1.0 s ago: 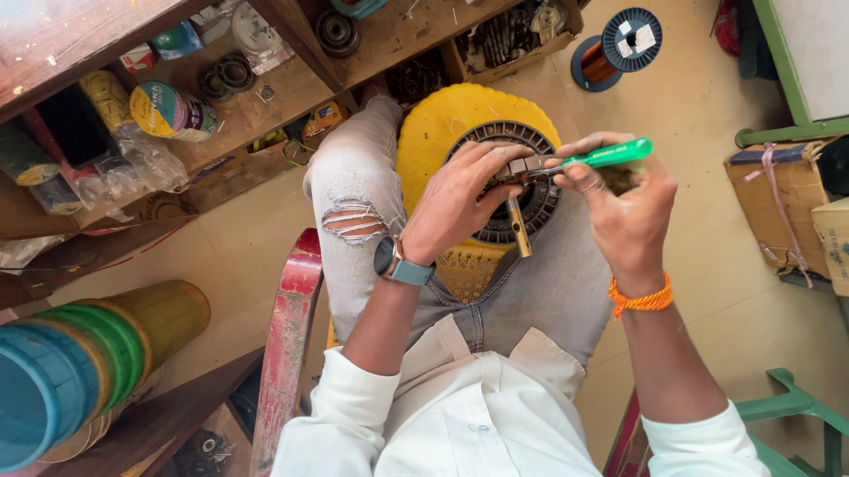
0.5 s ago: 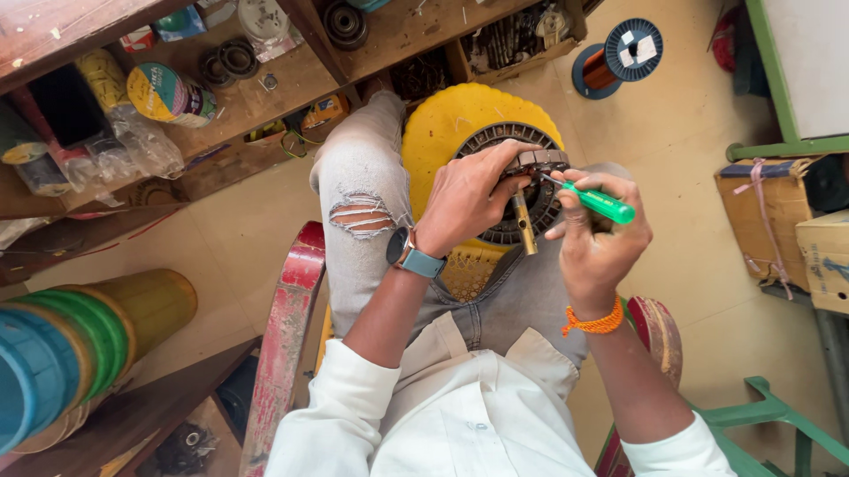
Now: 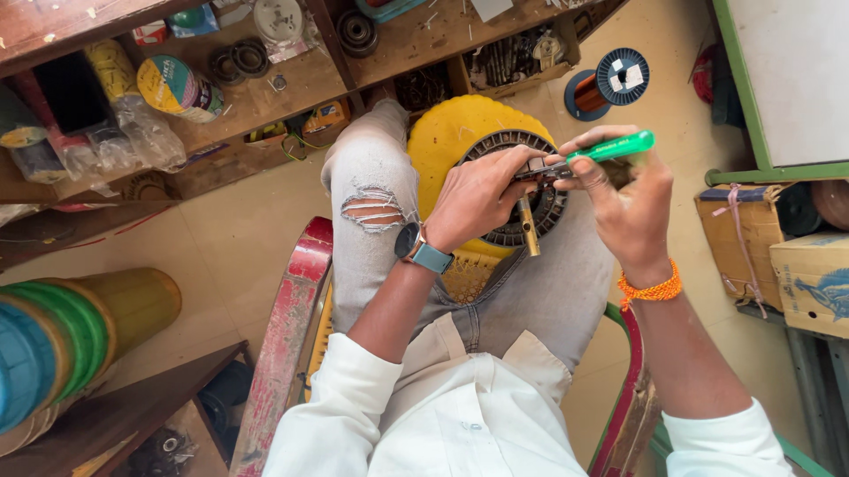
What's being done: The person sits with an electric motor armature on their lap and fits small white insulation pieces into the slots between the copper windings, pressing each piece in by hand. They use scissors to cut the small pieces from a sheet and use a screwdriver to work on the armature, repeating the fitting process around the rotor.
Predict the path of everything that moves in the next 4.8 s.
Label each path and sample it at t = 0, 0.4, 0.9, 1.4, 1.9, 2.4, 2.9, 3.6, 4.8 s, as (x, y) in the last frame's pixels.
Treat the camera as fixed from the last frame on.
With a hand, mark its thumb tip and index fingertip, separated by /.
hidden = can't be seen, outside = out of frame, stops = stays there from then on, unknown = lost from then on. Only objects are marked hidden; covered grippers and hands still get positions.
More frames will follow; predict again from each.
green-handled screwdriver: (600, 154) (590, 145) (599, 170) outside outside stops
copper-wound motor armature with shaft: (525, 183) (523, 183) (523, 179) (523, 206) (536, 209) stops
left hand: (532, 189)/(542, 158) (534, 191)/(540, 158) (534, 186)/(543, 153) (525, 214)/(562, 182) (534, 221)/(563, 195) (544, 220)/(566, 203) (540, 223)/(568, 201) (542, 225)/(567, 201) (544, 231)/(563, 190)
right hand: (578, 157)/(585, 140) (571, 156)/(575, 139) (570, 180)/(581, 165) outside outside outside outside outside outside

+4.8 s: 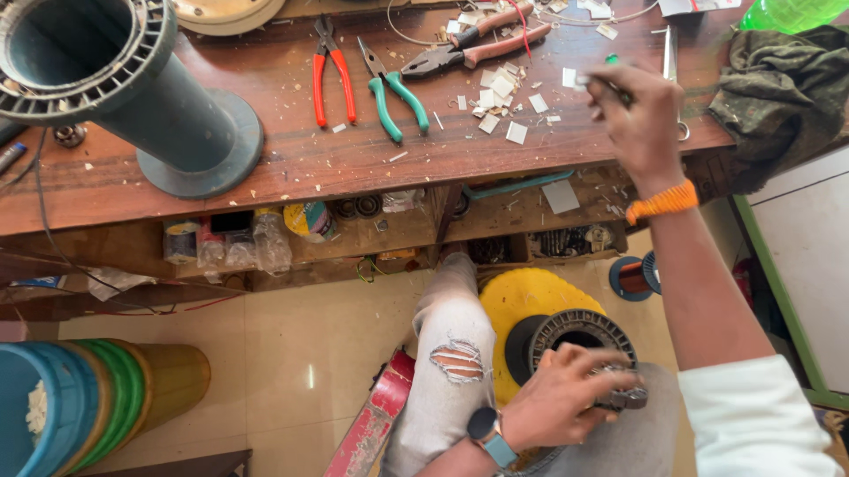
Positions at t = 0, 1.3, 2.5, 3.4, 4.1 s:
steel scissors: (671, 73) (680, 127) (648, 366) (659, 368) (682, 284)
small white insulation piece: (572, 78) (597, 258) (631, 312) (628, 311) (633, 330)
copper-wound motor armature with shaft: (608, 395) (590, 381) stops
left hand: (610, 417)/(632, 382) (591, 259)/(597, 245) (625, 300)/(628, 299) (622, 294)/(623, 295) (623, 328)/(620, 315)
right hand: (587, 81)/(580, 74) (684, 141)/(710, 123) (633, 442)/(610, 394) (646, 430)/(635, 409) (646, 320)/(657, 297)

